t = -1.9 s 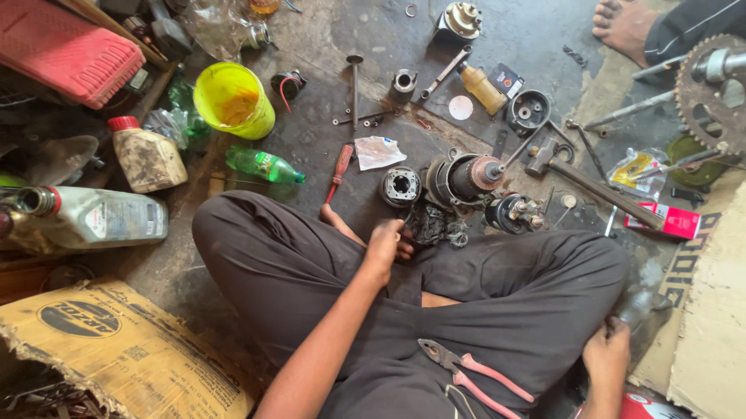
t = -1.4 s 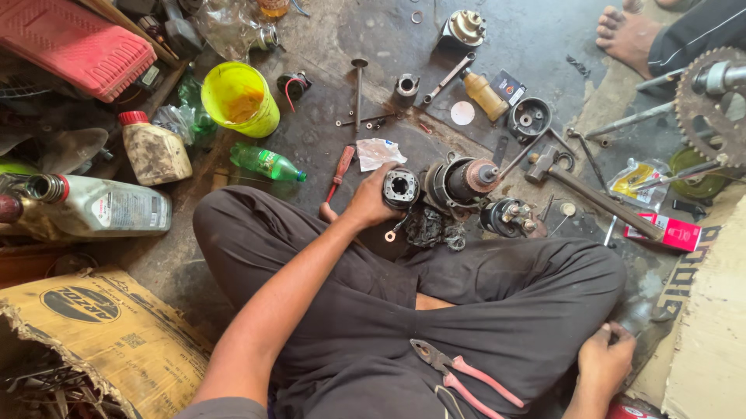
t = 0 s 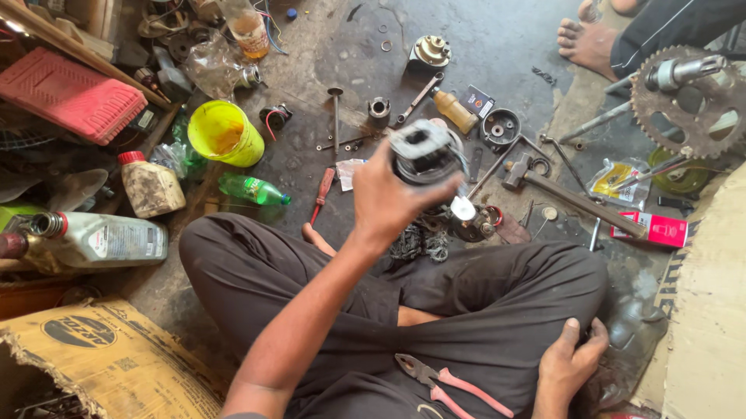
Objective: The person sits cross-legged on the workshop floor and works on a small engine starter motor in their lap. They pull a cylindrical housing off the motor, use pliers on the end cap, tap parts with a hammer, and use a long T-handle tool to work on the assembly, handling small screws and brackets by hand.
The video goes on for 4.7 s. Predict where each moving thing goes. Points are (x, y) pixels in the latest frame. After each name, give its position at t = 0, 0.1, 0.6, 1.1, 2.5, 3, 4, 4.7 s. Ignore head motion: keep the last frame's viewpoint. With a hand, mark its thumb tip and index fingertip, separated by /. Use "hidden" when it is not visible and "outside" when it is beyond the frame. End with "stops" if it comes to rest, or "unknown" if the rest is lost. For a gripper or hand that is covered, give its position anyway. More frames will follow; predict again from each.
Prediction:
black cylindrical motor housing with brush plate and cable: (424, 154) (442, 167) (446, 169) (463, 188) (491, 204) (486, 200) (475, 199) (484, 203)
left hand: (461, 179)/(423, 135) (475, 192)/(433, 149) (429, 211)/(434, 130) (476, 221)/(458, 152) (473, 239)/(486, 159) (481, 234)/(479, 158) (471, 235)/(470, 164) (473, 240)/(480, 167)
right hand: (573, 321)/(595, 319) (572, 322)/(594, 320) (560, 304)/(595, 297) (528, 201)/(544, 182) (532, 217)/(539, 189) (492, 235)/(526, 187) (467, 230)/(496, 165) (526, 245)/(587, 216)

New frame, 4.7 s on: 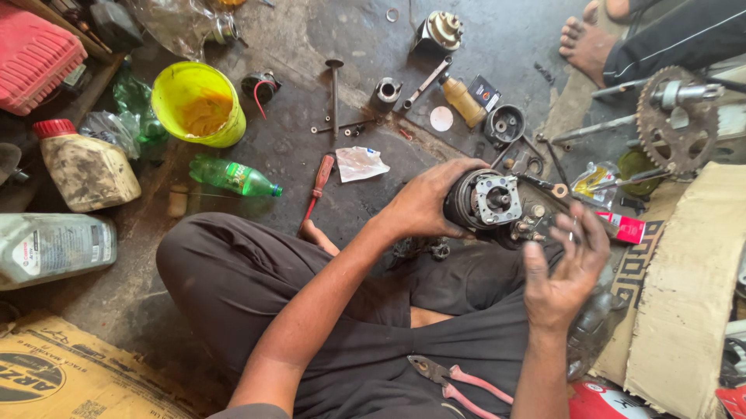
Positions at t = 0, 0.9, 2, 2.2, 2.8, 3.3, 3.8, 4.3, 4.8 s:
black cylindrical motor housing with brush plate and cable: (485, 200) (465, 208) (521, 211) (520, 210) (508, 209) (521, 211) (517, 212) (512, 229) (400, 238)
starter motor body with armature and solenoid: (520, 225) (515, 186) (470, 171) (467, 171) (452, 205) (471, 173) (459, 184) (461, 201) (355, 233)
left hand: (470, 236)/(486, 165) (438, 234)/(449, 175) (458, 132)/(486, 146) (466, 134)/(486, 140) (523, 166)/(544, 142) (479, 120)/(495, 142) (468, 140)/(482, 163) (450, 161)/(467, 168) (334, 203)/(356, 212)
right hand: (528, 245)/(584, 220) (447, 251)/(500, 228) (475, 209)/(542, 202) (474, 222)/(547, 187) (461, 218)/(541, 195) (475, 222)/(532, 187) (473, 228)/(535, 185) (439, 224)/(471, 199) (364, 263)/(380, 233)

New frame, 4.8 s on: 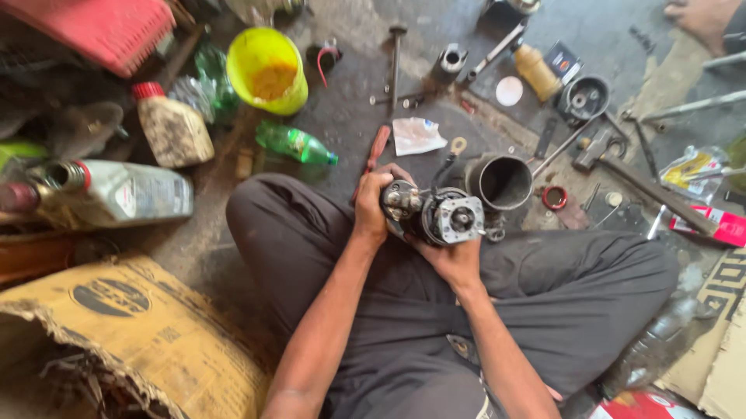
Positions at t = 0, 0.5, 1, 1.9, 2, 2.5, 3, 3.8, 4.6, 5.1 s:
black cylindrical motor housing with brush plate and cable: (450, 218) (439, 238) (438, 234) (440, 239) (441, 238) (446, 235) (446, 236) (443, 235) (440, 240) (445, 245)
starter motor body with armature and solenoid: (403, 204) (404, 226) (410, 219) (421, 214) (423, 214) (425, 222) (426, 225) (421, 242) (420, 248) (422, 253)
thin metal pin: (606, 216) (606, 216) (606, 216) (606, 216) (606, 216) (606, 216) (606, 216) (606, 216) (520, 233) (470, 242)
left hand: (386, 177)/(407, 187) (435, 259)/(412, 194) (442, 263)/(452, 209) (438, 262)/(458, 216) (439, 256)/(459, 216) (439, 259)/(463, 215) (441, 259)/(463, 214) (442, 257)/(460, 207) (442, 264)/(459, 217) (446, 266)/(466, 222)
right hand: (411, 238)/(430, 210) (414, 250)/(430, 215) (440, 262)/(461, 214) (464, 269)/(450, 244) (460, 264)/(452, 243) (458, 244)/(472, 209) (462, 232)/(469, 205) (457, 234)/(468, 207) (671, 178)/(675, 174) (502, 261)/(484, 237)

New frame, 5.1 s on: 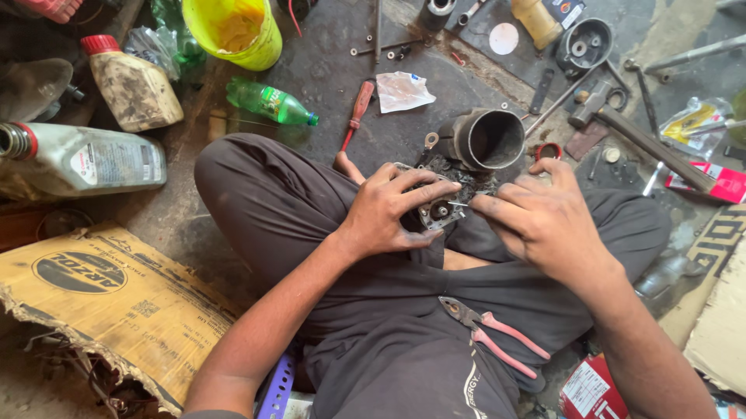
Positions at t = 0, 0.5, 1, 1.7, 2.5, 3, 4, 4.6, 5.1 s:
black cylindrical motor housing with brush plate and cable: (435, 209) (432, 213) (430, 201) (429, 197) (428, 195) (439, 195) (441, 195) (442, 196) (436, 199)
starter motor body with armature and solenoid: (411, 218) (408, 221) (407, 214) (405, 207) (391, 187) (399, 187) (409, 177) stops
round metal end cap: (585, 45) (585, 45) (585, 45) (585, 45) (585, 45) (651, 131) (483, 208) (455, 195) (450, 195)
thin metal pin: (460, 205) (453, 206) (484, 195) hidden hidden hidden hidden hidden hidden
left hand: (436, 231)/(456, 184) (432, 236)/(453, 188) (428, 228)/(447, 170) (430, 225)/(451, 166) (421, 205)/(416, 189) (397, 158)/(402, 147) (424, 168)/(427, 160) (434, 169)/(436, 159) (432, 171)/(435, 160)
right hand: (493, 223)/(475, 199) (470, 218)/(461, 203) (491, 203)/(495, 191) (456, 189)/(456, 185) (556, 96)/(608, 42) (645, 147)/(668, 101) (450, 236)/(507, 228) (427, 214)/(493, 176) (426, 219)/(479, 166)

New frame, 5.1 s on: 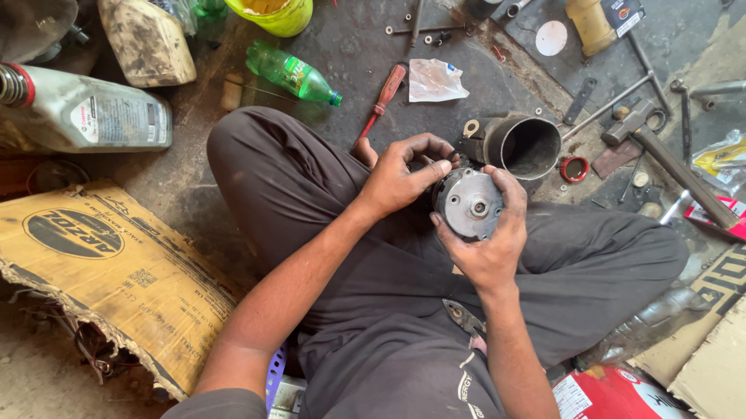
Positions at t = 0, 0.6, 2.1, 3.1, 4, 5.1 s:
black cylindrical motor housing with brush plate and cable: (448, 198) (447, 198) (427, 187) (432, 193) (429, 192) (460, 196)
starter motor body with armature and solenoid: (425, 166) (423, 168) (410, 180) (418, 182) (415, 178) (444, 182)
pink-handled pliers: (470, 327) (470, 327) (496, 328) (497, 243) (487, 266) (481, 341)
left hand: (447, 167)/(452, 156) (447, 168)/(451, 157) (440, 233)/(454, 154) (449, 237)/(463, 156) (446, 232)/(458, 159) (473, 236)/(473, 134)
right hand: (435, 217)/(500, 172) (434, 213)/(498, 172) (502, 364)/(488, 315) (492, 270)/(509, 232) (477, 291)/(492, 254) (528, 314)/(538, 281)

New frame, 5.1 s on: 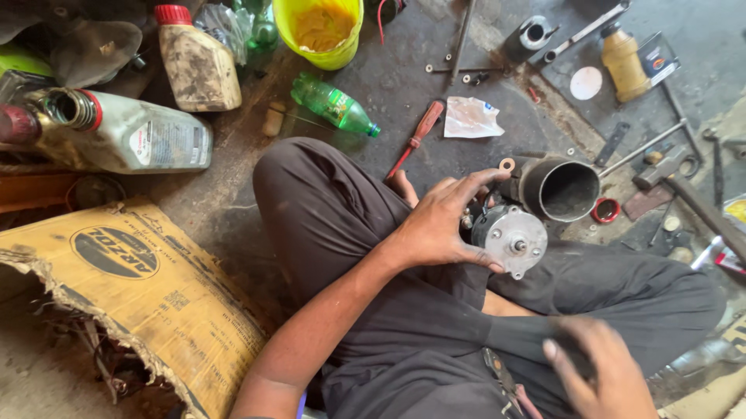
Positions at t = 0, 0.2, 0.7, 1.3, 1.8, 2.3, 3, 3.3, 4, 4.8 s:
black cylindrical motor housing with brush plate and cable: (487, 230) (489, 230) (494, 242) (490, 238) (466, 230) (460, 224) (442, 213) (437, 211) (429, 206) (443, 211)
starter motor body with armature and solenoid: (472, 215) (473, 216) (478, 209) (470, 221) (435, 227) (425, 219) (402, 217) (395, 215) (393, 206) (411, 208)
round metal end cap: (515, 242) (517, 244) (525, 252) (515, 250) (483, 243) (473, 239) (444, 237) (438, 236) (436, 225) (454, 227)
left hand: (499, 271)/(504, 170) (502, 273)/(507, 171) (495, 208)/(508, 179) (501, 240)/(502, 171) (460, 255)/(479, 227) (449, 244)/(456, 227) (424, 244)/(429, 230) (418, 241)/(422, 229) (415, 232)/(419, 217) (433, 232)/(439, 217)
right hand: (549, 353)/(560, 319) (522, 315)/(570, 258) (498, 274)/(535, 211) (480, 274)/(531, 210) (477, 275)/(502, 231) (502, 105)/(507, 92) (471, 58)/(470, 52) (457, 51)/(466, 51) (638, 303)/(652, 300) (616, 283)/(618, 268)

